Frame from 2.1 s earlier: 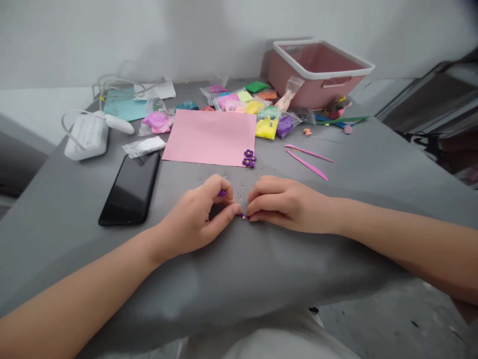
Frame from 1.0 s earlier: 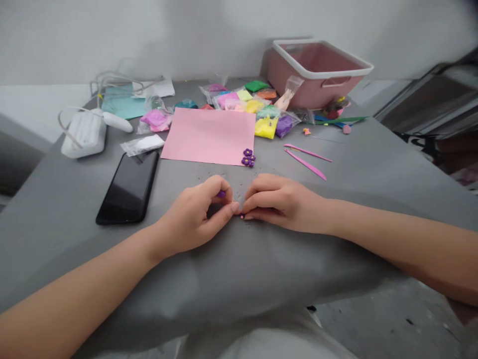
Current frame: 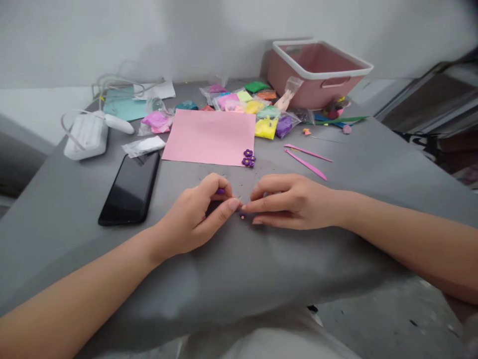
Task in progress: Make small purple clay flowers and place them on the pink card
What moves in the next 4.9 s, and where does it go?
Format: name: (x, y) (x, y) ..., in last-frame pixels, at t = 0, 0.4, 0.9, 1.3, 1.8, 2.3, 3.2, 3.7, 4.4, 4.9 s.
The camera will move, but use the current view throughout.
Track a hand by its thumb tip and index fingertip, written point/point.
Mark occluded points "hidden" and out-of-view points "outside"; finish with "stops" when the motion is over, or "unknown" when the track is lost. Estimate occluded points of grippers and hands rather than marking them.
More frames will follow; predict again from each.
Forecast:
purple clay lump: (221, 191) (228, 192) (238, 192) (247, 192) (248, 195) (246, 197) (231, 183) (244, 199) (240, 207) (232, 198)
left hand: (235, 202)/(230, 201) (244, 193)/(248, 183) (254, 206)/(256, 190) (246, 194)/(243, 191) (248, 197)/(239, 196) (251, 202)/(239, 197) (232, 175)/(231, 183) (252, 199)/(243, 192) (254, 215)/(251, 201) (238, 185)/(245, 194)
right hand: (258, 222)/(245, 215) (252, 215)/(241, 194) (257, 205)/(246, 207) (263, 197)/(249, 198) (260, 202)/(251, 197) (259, 206)/(252, 205) (278, 168)/(270, 181) (260, 200)/(250, 198) (256, 215)/(255, 215) (261, 193)/(253, 192)

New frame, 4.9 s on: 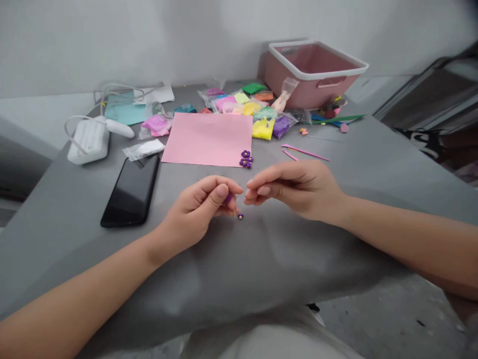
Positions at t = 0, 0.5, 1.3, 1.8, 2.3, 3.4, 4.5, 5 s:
purple clay lump: (228, 198) (224, 193) (219, 184) (218, 184) (218, 182) hidden hidden hidden
left hand: (233, 186)/(241, 195) (239, 196)/(241, 187) (232, 185)/(227, 180) (232, 184)/(229, 184) (230, 181)/(228, 181) (235, 188)/(233, 190) stops
right hand: (256, 193)/(248, 192) (254, 194)/(251, 189) (252, 210)/(250, 207) (255, 214)/(250, 211) (256, 218)/(251, 215) (263, 214)/(256, 213) (251, 221)/(247, 220) (252, 219)/(250, 215)

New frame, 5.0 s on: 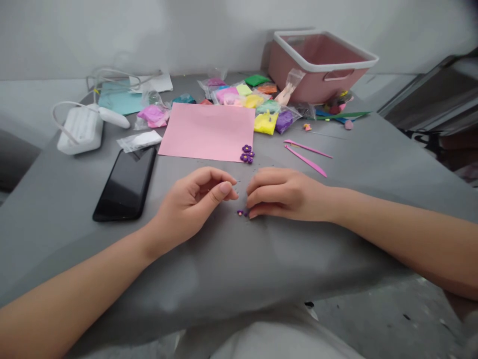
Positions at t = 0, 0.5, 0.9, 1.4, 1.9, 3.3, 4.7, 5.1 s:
left hand: (233, 184)/(234, 186) (230, 183)/(231, 187) (231, 187)/(234, 188) (235, 190)/(238, 192) (235, 193)/(239, 194) (231, 186)/(233, 187) (230, 193)/(233, 195) (240, 198)/(231, 187)
right hand: (251, 216)/(250, 212) (246, 217)/(248, 212) (245, 215)/(247, 212) (243, 217)/(245, 211) (246, 213)/(247, 211) (241, 218)/(239, 213) (247, 216)/(241, 212) (253, 199)/(243, 195)

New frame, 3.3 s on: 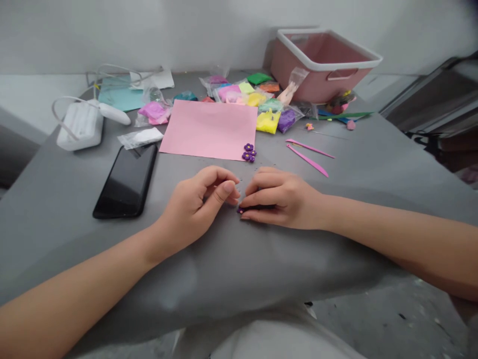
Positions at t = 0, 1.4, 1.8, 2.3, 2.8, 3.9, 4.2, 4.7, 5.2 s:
purple clay lump: hidden hidden (233, 193) (240, 195) (248, 197) (237, 185) hidden hidden hidden
left hand: (234, 185)/(236, 186) (233, 191)/(236, 194) (244, 197)/(234, 185) (250, 205)/(246, 204) (251, 201)/(246, 195) (244, 187)/(238, 186) (240, 185)/(245, 182) (237, 181)/(242, 180) (236, 180)/(240, 179)
right hand: (244, 217)/(241, 211) (250, 215)/(243, 211) (256, 198)/(247, 194) (259, 206)/(251, 207) (258, 205)/(248, 201) (265, 193)/(258, 198) (260, 200)/(256, 199) (257, 200)/(250, 200) (259, 198)/(250, 198)

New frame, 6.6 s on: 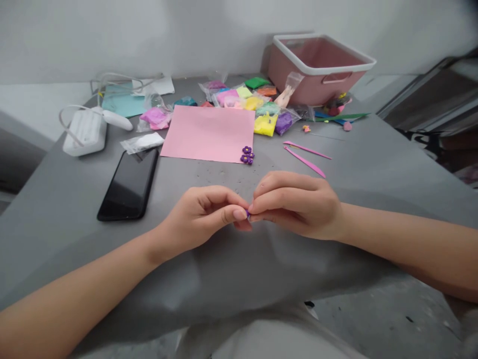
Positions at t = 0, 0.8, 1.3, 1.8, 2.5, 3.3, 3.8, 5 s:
purple clay lump: (248, 213) (249, 214) hidden hidden (201, 175) (200, 175) (200, 174) (208, 180)
left hand: (253, 211)/(254, 218) (253, 210)/(252, 217) (245, 200)/(241, 196) (237, 187)/(237, 190) (212, 170)/(211, 187) (216, 171)/(211, 185) (217, 170)/(210, 186) (228, 181)/(216, 189)
right hand: (258, 216)/(252, 220) (262, 209)/(252, 216) (256, 198)/(258, 197) (253, 213)/(251, 208) (255, 210)/(252, 206) (256, 218)/(246, 214) (257, 213)/(251, 211) (248, 216)/(248, 212)

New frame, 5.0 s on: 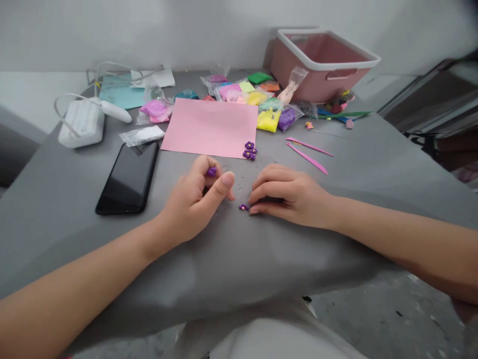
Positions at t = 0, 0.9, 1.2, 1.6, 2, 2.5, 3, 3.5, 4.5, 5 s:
purple clay lump: (211, 173) (218, 183) (218, 184) (219, 182) (217, 182) (217, 183) (219, 185) (221, 187) (219, 186) (213, 180)
left hand: (233, 173)/(220, 182) (239, 186)/(227, 196) (234, 183)/(226, 194) (232, 182)/(228, 195) (233, 181)/(225, 194) (233, 179)/(226, 194) (216, 170)/(220, 188) (229, 187)/(227, 196) (228, 186)/(226, 197) (224, 182)/(222, 187)
right hand: (251, 210)/(250, 207) (249, 213)/(248, 205) (251, 211)/(243, 210) (250, 210)/(243, 209) (256, 218)/(245, 209) (256, 220)/(244, 210) (255, 213)/(245, 204) (248, 211)/(243, 206) (254, 212)/(243, 207) (247, 214)/(239, 205)

